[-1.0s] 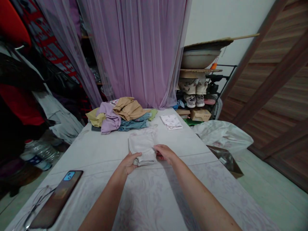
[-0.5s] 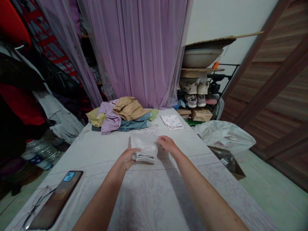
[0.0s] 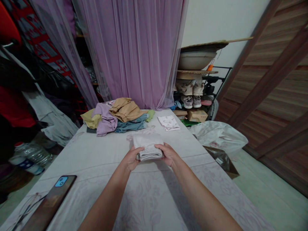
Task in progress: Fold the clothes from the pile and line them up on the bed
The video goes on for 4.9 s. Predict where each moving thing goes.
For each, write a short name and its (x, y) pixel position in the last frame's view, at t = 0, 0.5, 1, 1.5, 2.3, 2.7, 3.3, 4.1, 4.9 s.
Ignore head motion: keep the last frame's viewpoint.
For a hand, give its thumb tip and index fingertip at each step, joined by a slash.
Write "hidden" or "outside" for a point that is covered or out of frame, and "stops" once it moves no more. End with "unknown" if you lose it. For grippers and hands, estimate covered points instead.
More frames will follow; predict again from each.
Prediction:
folded white garment: (149, 146) (168, 117) (167, 118) (168, 116) (168, 102) (166, 118) (168, 120) stops
left hand: (146, 147)/(144, 142) (128, 151)/(129, 148) stops
right hand: (153, 145)/(154, 143) (171, 114)/(172, 113) (173, 120)/(174, 119) (174, 114)/(175, 112) (176, 102)/(176, 102) (173, 120)/(175, 118) (177, 122)/(179, 121) (178, 117)/(179, 117) (175, 123)/(178, 122)

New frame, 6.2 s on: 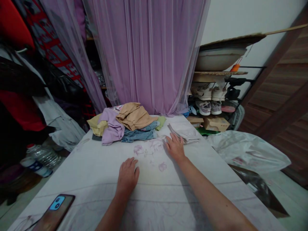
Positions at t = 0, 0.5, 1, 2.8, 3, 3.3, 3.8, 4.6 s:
tan pleated skirt: (135, 116) (135, 116) (135, 116) (149, 146) (150, 145) (149, 147) (152, 150) (148, 176)
left hand: (136, 168)/(137, 161) (136, 169)/(138, 162) (133, 142)/(133, 138) (136, 165)/(132, 152) (138, 162)/(134, 152) (135, 163)/(133, 153) (125, 145)/(129, 146) (126, 151)/(121, 148)
right hand: (168, 143)/(166, 138) (158, 162)/(157, 161) (168, 155)/(162, 157) (169, 164)/(171, 153) (166, 171)/(171, 159) (168, 173)/(167, 162) (176, 144)/(170, 145) (172, 144)/(171, 144)

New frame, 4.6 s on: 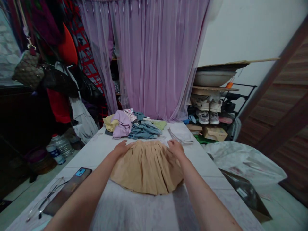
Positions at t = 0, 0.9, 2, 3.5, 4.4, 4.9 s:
left hand: (132, 143)/(128, 141) (124, 155)/(120, 157) (126, 174)/(128, 174) (120, 173)/(125, 168) (128, 179)/(128, 176) (124, 175)/(125, 175)
right hand: (168, 141)/(168, 142) (173, 158)/(175, 155) (159, 177)/(163, 181) (160, 175)/(159, 177) (162, 172)/(159, 172) (142, 174)/(144, 172)

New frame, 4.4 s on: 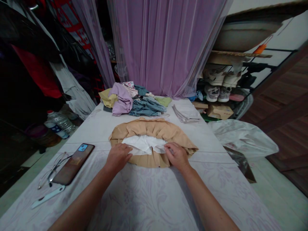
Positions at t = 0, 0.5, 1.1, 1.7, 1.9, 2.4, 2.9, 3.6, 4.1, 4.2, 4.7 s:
left hand: (131, 154)/(131, 151) (127, 150)/(128, 150) (117, 148)/(120, 150) (115, 147)/(121, 146) (115, 150)/(119, 150) (118, 146)/(119, 145) (124, 148)/(121, 148) (124, 144)/(121, 141) (131, 153)/(134, 145) (134, 158)/(137, 147) (145, 158)/(148, 151)
right hand: (166, 148)/(163, 148) (145, 150)/(147, 147) (155, 149)/(150, 148) (153, 153)/(148, 152) (152, 156)/(147, 156) (150, 158)/(146, 158) (153, 158)/(149, 159) (154, 153)/(150, 153) (154, 157)/(151, 158) (154, 158)/(150, 159) (168, 152)/(165, 149)

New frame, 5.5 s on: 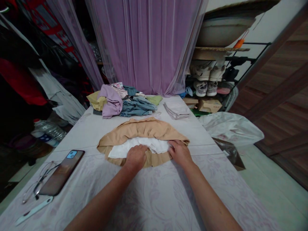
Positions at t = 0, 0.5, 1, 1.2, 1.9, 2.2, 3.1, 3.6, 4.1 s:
left hand: (143, 154)/(145, 151) (141, 155)/(144, 153) (148, 152)/(150, 146) (148, 152)/(149, 149) (150, 150)/(149, 149) (148, 154)/(148, 153) (145, 158)/(147, 155) (147, 156)/(149, 154) (153, 154)/(152, 150)
right hand: (172, 146)/(168, 144) (176, 141)/(175, 142) (178, 140)/(177, 140) (177, 140)/(176, 141) (165, 146)/(162, 147) (169, 144)/(169, 142) (178, 146)/(172, 144) (177, 147)/(172, 145) (177, 149)/(172, 149)

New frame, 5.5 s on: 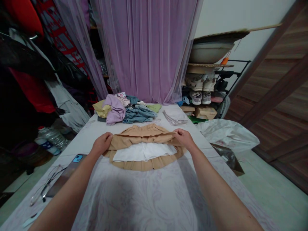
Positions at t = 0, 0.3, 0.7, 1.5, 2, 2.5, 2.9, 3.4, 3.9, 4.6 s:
tan pleated skirt: (144, 146) (144, 147) (144, 151) (142, 146) (143, 144) (143, 143) (143, 141) (143, 141) (137, 141) (135, 141)
left hand: (112, 136)/(113, 137) (109, 153)/(109, 157) (114, 153)/(113, 157) (131, 124)/(129, 128) (141, 137)/(139, 130) (132, 143)/(132, 136) (115, 143)/(113, 137) (144, 150)/(145, 142) (153, 153)/(154, 146) (152, 135)/(151, 131)
right hand: (174, 134)/(172, 135) (182, 151)/(180, 153) (179, 149)/(174, 150) (157, 122)/(159, 125) (147, 134)/(148, 128) (153, 142)/(154, 136) (173, 139)/(173, 134) (179, 139)/(180, 141) (160, 145)/(156, 142) (153, 154)/(150, 150)

